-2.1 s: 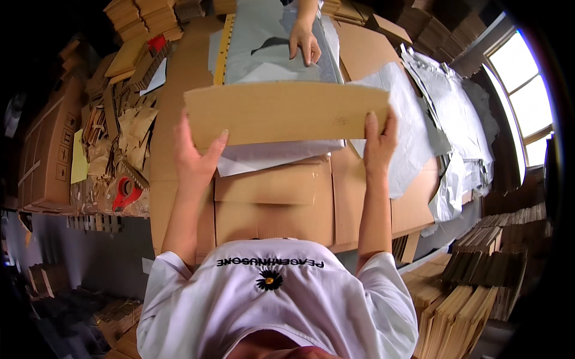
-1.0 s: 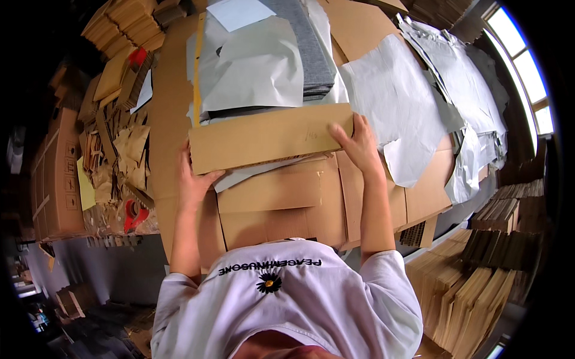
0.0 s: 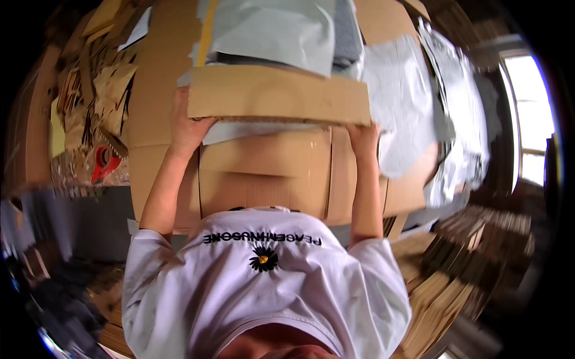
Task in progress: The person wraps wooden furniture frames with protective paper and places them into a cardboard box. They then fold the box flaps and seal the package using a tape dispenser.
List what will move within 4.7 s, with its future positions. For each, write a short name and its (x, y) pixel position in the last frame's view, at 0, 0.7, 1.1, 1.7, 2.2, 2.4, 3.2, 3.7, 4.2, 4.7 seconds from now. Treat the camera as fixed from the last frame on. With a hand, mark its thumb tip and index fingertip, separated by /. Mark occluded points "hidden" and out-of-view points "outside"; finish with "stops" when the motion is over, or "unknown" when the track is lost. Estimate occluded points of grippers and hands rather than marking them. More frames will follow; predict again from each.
long honeycomb cardboard block: (280, 94) (286, 93) (292, 90) (307, 109) stops
long honeycomb cardboard panel: hidden hidden hidden hidden (491, 310) (491, 310) (497, 290) (503, 290) (498, 253) (477, 185)
long honeycomb cardboard panel: hidden hidden hidden hidden hidden hidden hidden (501, 307) (501, 307) (498, 287)
left hand: (223, 113)/(205, 86) (206, 115)/(162, 81) (278, 125)/(286, 72) (296, 143)/(309, 121) (267, 89)/(274, 59) (328, 109)/(327, 88) (395, 209)/(399, 200) (394, 206)/(396, 197) (482, 226)/(480, 217) (442, 209)/(439, 197)
right hand: (342, 120)/(352, 113) (365, 141)/(383, 134) (379, 130)/(383, 122) (265, 121)/(269, 123) (445, 222)/(443, 216) (474, 306)/(473, 301) (495, 288)/(493, 287) (501, 292)/(497, 294) (475, 279)/(476, 273) (499, 277)/(496, 277)

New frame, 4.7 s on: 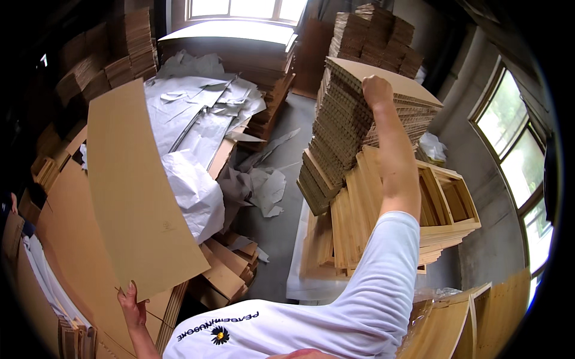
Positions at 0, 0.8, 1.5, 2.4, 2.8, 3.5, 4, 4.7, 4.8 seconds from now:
long honeycomb cardboard panel: (139, 188) (140, 222) hidden hidden hidden hidden hidden hidden hidden
long honeycomb cardboard panel: (385, 81) (393, 107) (89, 203) (52, 309) (58, 305) stops
short honeycomb cardboard strip: outside outside outside outside (109, 356) (85, 352) stops
thin torn paper strip: hidden hidden hidden hidden (94, 314) (109, 321) (111, 321) (83, 331) (87, 329)
left hand: (128, 283)/(126, 275) (148, 293)/(147, 281) unknown
right hand: (365, 81)/(368, 86) (427, 134)/(429, 126) (138, 213)/(142, 198) (64, 295)/(71, 296) (100, 324)/(101, 318) (118, 327)/(121, 324) (124, 329)/(125, 327) (91, 326)/(93, 326) (98, 326)/(100, 327)

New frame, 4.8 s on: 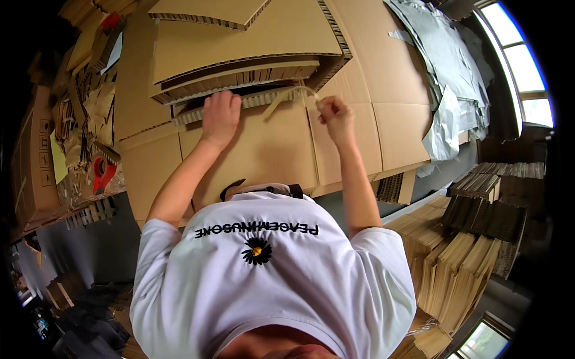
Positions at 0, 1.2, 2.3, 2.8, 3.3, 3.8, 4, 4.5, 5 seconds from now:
short honeycomb cardboard strip: (240, 102) (229, 109) (239, 102) (238, 100) hidden hidden hidden hidden hidden
thin torn paper strip: (292, 89) (297, 107) (300, 120) (300, 120) (300, 120) (300, 120) hidden hidden hidden
short wide honeycomb cardboard panel: (214, 10) (214, 10) outside (312, 24) (203, 129) (260, 96) (259, 94) (244, 93) (217, 84)
large folding cardboard box: (292, 130) (292, 130) (292, 130) (292, 130) (292, 130) (292, 130) (292, 130) (292, 130) (385, 137)
left hand: (233, 106)/(234, 98) (232, 113)/(233, 100) (255, 105)/(256, 101) (238, 120)/(250, 103) (244, 151)/(241, 133) (254, 98)/(260, 53) (255, 94)/(262, 53) (297, 79)/(321, 44) (318, 77)/(328, 44)
right hand: (319, 103)/(319, 106) (309, 116)/(312, 123) outside (467, 69)/(473, 78) (273, 94)/(264, 90) (301, 96)/(322, 75) (285, 101)/(316, 75) (282, 101)/(305, 81) (329, 183)/(333, 179)

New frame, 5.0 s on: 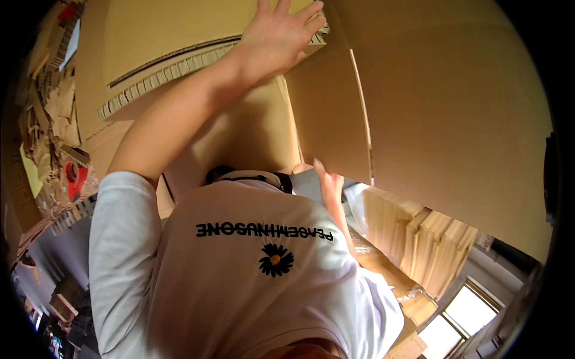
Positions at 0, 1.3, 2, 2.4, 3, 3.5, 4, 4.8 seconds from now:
long honeycomb cardboard panel: (93, 72) (80, 70) (103, 43) (127, 14) (130, 5) (161, 46) hidden hidden
short wide honeycomb cardboard panel: (189, 76) (234, 66) (242, 57) (215, 66) (217, 61) hidden hidden hidden
large folding cardboard box: (377, 117) (369, 2) outside outside outside (227, 80) (181, 109) (113, 43)
left hand: (308, 52)/(322, 15) (98, 78)/(83, 77) (93, 90)/(75, 90) (163, 96)/(119, 75) (171, 96)/(132, 71) (150, 81)/(154, 62) (133, 95)/(141, 76) (160, 111)/(148, 92)
right hand: (315, 161)/(319, 156) (356, 22)/(345, 26) (390, 82)/(380, 79) (377, 67)/(367, 67) (357, 23)/(346, 26) (322, 26)/(342, 20) (220, 81)/(181, 21) (103, 12)/(101, 15)

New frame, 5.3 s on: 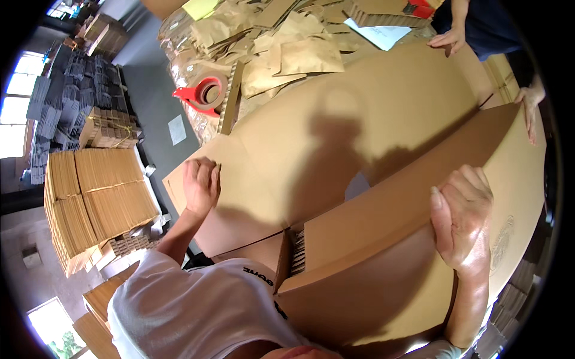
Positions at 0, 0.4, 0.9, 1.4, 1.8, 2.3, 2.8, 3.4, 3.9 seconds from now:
large folding cardboard box: (395, 242) (395, 224) (421, 268) (380, 267) (433, 213) (397, 270) (396, 281) (405, 292) (370, 294)
red tape dispenser: (203, 95) (203, 95) (203, 95) (203, 95) (212, 91) (407, 53) (532, 201) (496, 306) (470, 318)
left hand: (222, 173)/(212, 156) (203, 147)/(196, 147) (219, 281)/(212, 267) (415, 254)/(400, 213) (423, 246)/(419, 213) (412, 244)/(411, 220) (415, 247)/(426, 203) (439, 274)/(465, 234) (298, 243)/(336, 227)
right hand: (434, 195)/(446, 210) (428, 191)/(439, 201) (442, 169)/(447, 163) (396, 127)/(400, 118) (214, 114)/(197, 103) (407, 90)/(399, 43) (511, 151)/(519, 157) (464, 306)/(504, 292) outside

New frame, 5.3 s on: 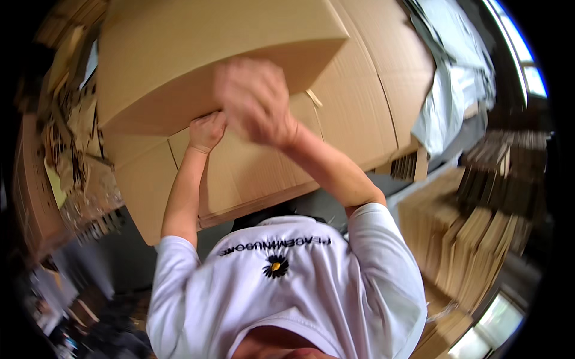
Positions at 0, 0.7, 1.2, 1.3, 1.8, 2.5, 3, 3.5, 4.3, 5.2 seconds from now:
large folding cardboard box: (216, 54) (210, 83) (205, 90) (208, 85) (213, 61) (176, 9) (194, 55) (179, 78) (134, 80) (207, 50)
red tape dispenser: outside outside outside outside outside outside (369, 54) (344, 117) (119, 124) (203, 168)
left hand: (228, 118)/(226, 117) (233, 112)/(234, 106) (235, 112)/(239, 104) (234, 111)/(238, 103) (253, 118)/(258, 86) (262, 63)/(261, 18) (273, 44)/outside (288, 49)/(321, 28) (139, 101)/(83, 70) (189, 136)/(201, 118)
right hand: (233, 115)/(227, 106) (311, 131)/(322, 126) (310, 178)/(309, 178) (306, 178)/(305, 179) (203, 161)/(205, 154) outside (355, 19)/outside (318, 93)/(326, 79) (78, 117)/(112, 89) (201, 197)/(198, 150)

